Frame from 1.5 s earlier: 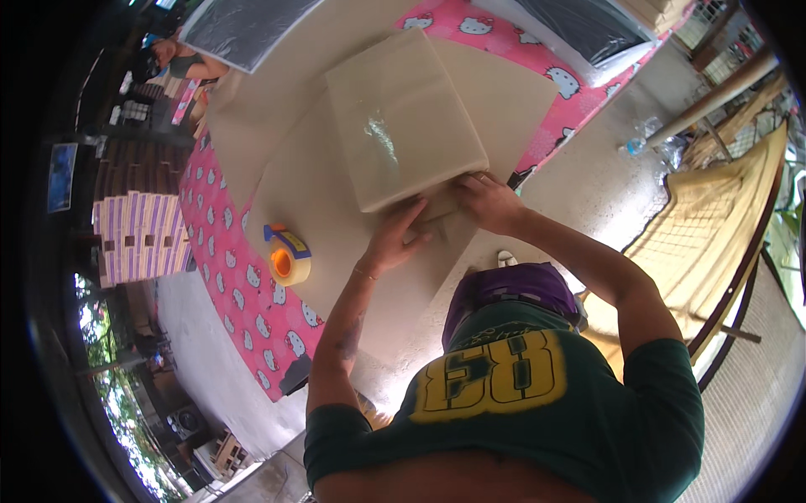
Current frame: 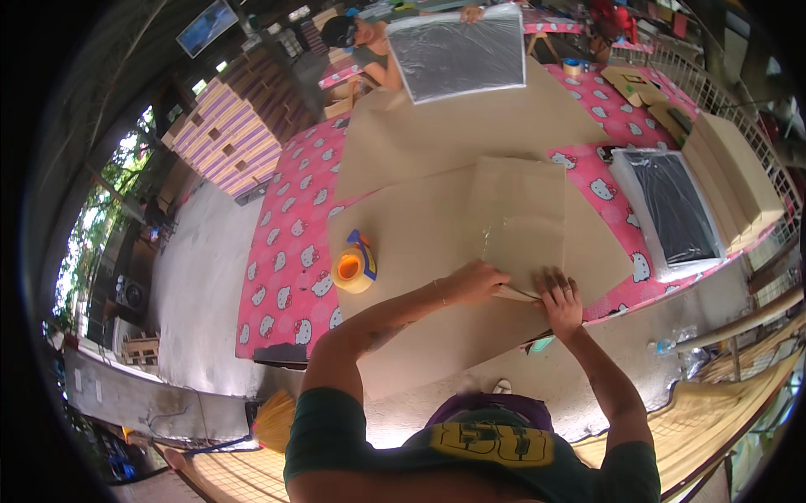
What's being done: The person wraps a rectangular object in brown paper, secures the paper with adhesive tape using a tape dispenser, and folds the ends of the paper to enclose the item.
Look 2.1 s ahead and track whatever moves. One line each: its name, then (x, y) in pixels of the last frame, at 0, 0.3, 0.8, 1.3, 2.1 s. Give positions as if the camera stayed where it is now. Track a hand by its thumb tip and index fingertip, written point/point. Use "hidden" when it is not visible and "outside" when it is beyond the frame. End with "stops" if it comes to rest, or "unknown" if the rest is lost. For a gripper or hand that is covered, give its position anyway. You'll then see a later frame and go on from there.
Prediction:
left hand: (498, 290)/(495, 285) (499, 290)/(493, 284) (499, 286)/(493, 279) (500, 283)/(494, 274) (506, 271)/(498, 264)
right hand: (535, 303)/(536, 278) (522, 305)/(531, 279) (519, 295)/(528, 282) (513, 286)/(520, 281) (516, 282)/(534, 269)

